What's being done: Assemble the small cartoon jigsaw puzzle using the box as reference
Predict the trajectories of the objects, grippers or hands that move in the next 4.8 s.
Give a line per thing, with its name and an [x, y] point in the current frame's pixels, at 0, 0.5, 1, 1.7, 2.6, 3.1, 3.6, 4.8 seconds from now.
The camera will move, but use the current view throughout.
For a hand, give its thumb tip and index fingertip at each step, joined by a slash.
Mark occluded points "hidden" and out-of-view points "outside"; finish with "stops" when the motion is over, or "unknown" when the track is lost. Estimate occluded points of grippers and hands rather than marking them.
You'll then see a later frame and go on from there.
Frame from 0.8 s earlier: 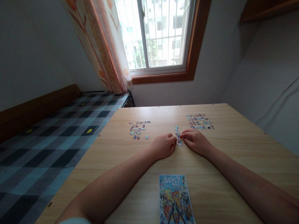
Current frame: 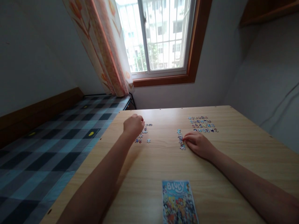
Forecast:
small pink and purple puzzle piece: hidden hidden hidden [141, 126] [178, 153] [183, 149] stops
left hand: [144, 122]/[143, 124] [139, 129]/[137, 129] [142, 129]/[138, 129] [142, 127]/[139, 127] [176, 150]/[180, 153] [182, 146]/[186, 146] [182, 151]/[183, 150] [184, 150]/[182, 152]

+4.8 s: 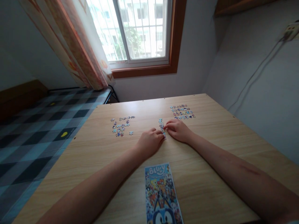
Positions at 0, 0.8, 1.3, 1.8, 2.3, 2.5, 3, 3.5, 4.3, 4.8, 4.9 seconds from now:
left hand: [165, 139]/[164, 140] [160, 134]/[160, 135] [161, 134]/[160, 135] [164, 138]/[159, 140] [164, 140]/[157, 143] [163, 144]/[154, 148] [163, 147]/[155, 151] [146, 129]/[140, 128] [146, 129]/[145, 133] [154, 141]/[157, 143] [155, 143]/[158, 145]

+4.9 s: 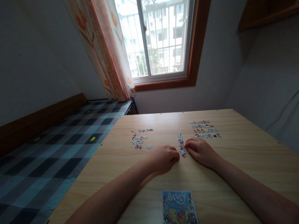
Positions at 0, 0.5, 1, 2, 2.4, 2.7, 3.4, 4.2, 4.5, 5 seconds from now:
small dark blue patterned puzzle piece: [153, 129] [153, 129] [178, 158] [185, 157] stops
left hand: [175, 160]/[178, 164] [172, 153]/[175, 156] [175, 158]/[175, 160] [183, 157]/[186, 157] [185, 157]/[186, 158] [184, 155]/[183, 156] [181, 154]/[180, 144] [185, 152]/[181, 140] stops
right hand: [188, 148]/[185, 150] [188, 147]/[186, 149] [188, 148]/[185, 149] [185, 151]/[185, 152] [185, 151]/[185, 152] [186, 149]/[184, 149] [186, 154]/[180, 140] [191, 145]/[184, 137] stops

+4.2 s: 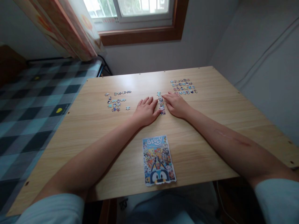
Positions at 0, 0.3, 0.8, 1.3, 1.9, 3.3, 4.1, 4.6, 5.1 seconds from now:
left hand: [161, 110]/[158, 101] [161, 110]/[158, 100] [161, 110]/[157, 100] [159, 112]/[156, 101] [157, 114]/[154, 105] [104, 102]/[103, 103] [107, 100]/[103, 104] [103, 106]/[100, 105] [94, 117]/[93, 115]

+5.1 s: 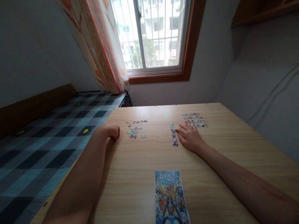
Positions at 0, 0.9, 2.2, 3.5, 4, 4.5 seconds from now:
small blue and white puzzle piece: hidden [163, 146] [164, 146] [171, 145] [171, 145] [173, 144]
left hand: [117, 141]/[117, 138] [160, 145]/[160, 146] [161, 148]/[162, 147] [168, 145]/[172, 146] [169, 146]/[171, 144] [171, 145]/[172, 143]
right hand: [179, 135]/[175, 131] [179, 135]/[175, 131] [179, 135]/[175, 131] [175, 141]/[172, 136] stops

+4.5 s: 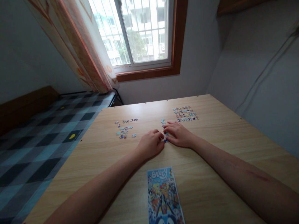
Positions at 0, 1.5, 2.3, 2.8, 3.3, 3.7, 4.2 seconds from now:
small dark navy puzzle piece: [136, 119] [136, 119] [136, 119] [136, 119] [156, 140] [157, 143] [160, 142]
left hand: [162, 142]/[164, 141] [146, 126]/[141, 122] [154, 134]/[155, 135] [148, 136]/[153, 131] [154, 140]/[155, 141] [155, 142]/[157, 142] [158, 142]/[160, 142]
right hand: [167, 138]/[164, 134] [168, 132]/[163, 130] [167, 132]/[165, 129] [170, 130]/[166, 129] [168, 138]/[164, 140] [167, 141]/[164, 143] [167, 142]/[163, 144]

